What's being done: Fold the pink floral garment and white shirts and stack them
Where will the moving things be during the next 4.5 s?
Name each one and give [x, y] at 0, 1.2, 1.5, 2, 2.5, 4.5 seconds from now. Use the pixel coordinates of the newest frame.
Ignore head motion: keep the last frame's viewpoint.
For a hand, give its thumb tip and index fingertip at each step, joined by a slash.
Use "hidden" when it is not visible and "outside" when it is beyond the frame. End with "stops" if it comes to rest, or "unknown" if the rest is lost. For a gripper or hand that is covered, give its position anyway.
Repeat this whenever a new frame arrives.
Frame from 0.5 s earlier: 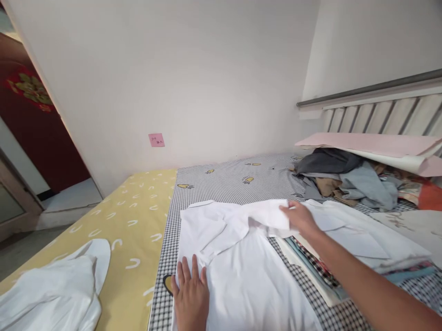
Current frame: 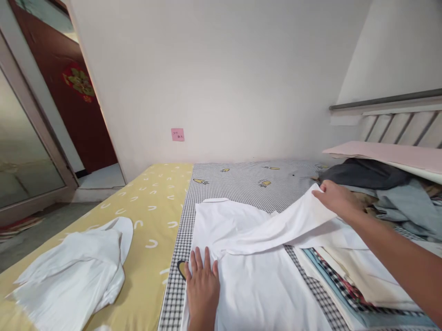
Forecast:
white long-sleeved shirt: [249, 265] [246, 265] [249, 258] [243, 264] [243, 290] [266, 321]
left hand: [211, 263]/[206, 248] [211, 265]/[207, 254] [211, 266]/[207, 255] [206, 266]/[205, 253] [201, 271]/[204, 257] outside
right hand: [312, 193]/[320, 193] [232, 211]/[231, 201] [211, 231]/[211, 219] [218, 254]/[216, 232] [251, 296]/[242, 273] outside

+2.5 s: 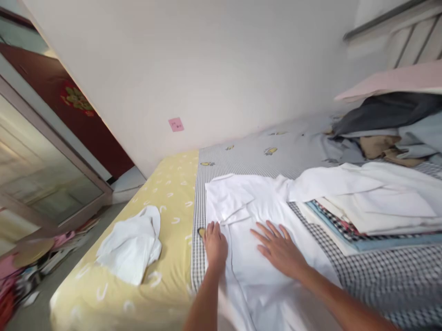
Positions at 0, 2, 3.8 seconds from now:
white long-sleeved shirt: [257, 244] [272, 260] [253, 229]
left hand: [216, 234]/[218, 224] outside [354, 299]/[342, 272]
right hand: [259, 245]/[251, 231] outside [405, 218]/[407, 205]

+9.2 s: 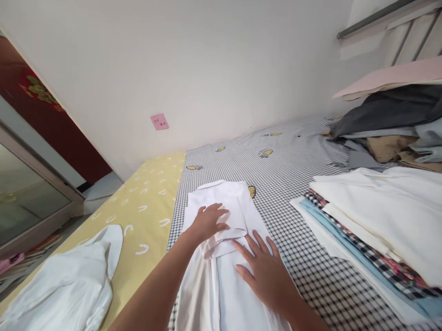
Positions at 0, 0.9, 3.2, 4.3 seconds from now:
white long-sleeved shirt: [224, 262] [225, 262] outside [255, 330]
left hand: [227, 226]/[230, 213] [242, 241]/[243, 226] unknown
right hand: [238, 265]/[233, 243] [236, 265]/[235, 246] outside unknown

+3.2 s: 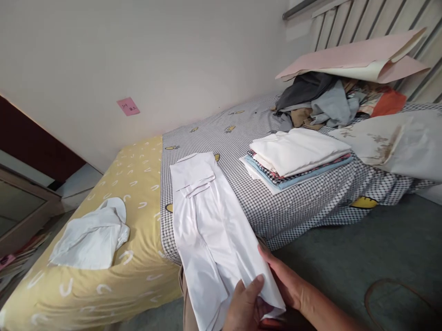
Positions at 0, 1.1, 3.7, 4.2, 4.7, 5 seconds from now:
white long-sleeved shirt: [211, 225] [218, 225] [221, 242] [220, 235] stops
left hand: [260, 271]/[261, 272] [179, 269]/[177, 270] unknown
right hand: [255, 245]/[238, 254] [268, 273]/[270, 263] [283, 296]/[283, 292] [277, 266]/[283, 271] [218, 308]/[223, 303] [219, 308]/[225, 300]

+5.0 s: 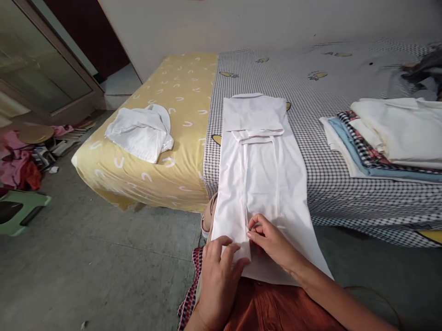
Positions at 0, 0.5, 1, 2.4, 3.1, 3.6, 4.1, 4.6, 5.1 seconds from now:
left hand: [238, 254]/[237, 248] [237, 256]/[240, 253] [241, 256]/[244, 261] [224, 242]/[216, 254] [218, 248]/[211, 260] unknown
right hand: [246, 232]/[251, 230] [248, 233]/[252, 233] [248, 232]/[254, 234] [242, 231]/[244, 237] [243, 243]/[241, 241] [246, 244]/[244, 243] [244, 244]/[245, 242] [252, 249]/[248, 247] [313, 211]/[309, 205]

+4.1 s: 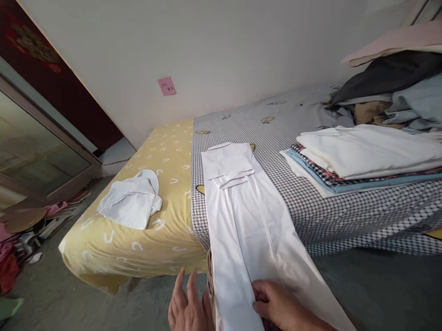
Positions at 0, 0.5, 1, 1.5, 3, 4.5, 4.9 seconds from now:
white long-sleeved shirt: [249, 225] [247, 223] [248, 224] [248, 220] [248, 218] stops
left hand: [198, 289]/[194, 272] [237, 257]/[237, 238] [252, 265]/[257, 253] [276, 265]/[270, 265] [298, 290]/[289, 302] [291, 283]/[280, 297] [296, 285]/[282, 304]
right hand: [255, 311]/[255, 307] [265, 317]/[260, 315] [308, 247]/[304, 239] [289, 225]/[286, 231] [300, 250]/[297, 253] [319, 288]/[320, 291] [325, 301]/[327, 303]

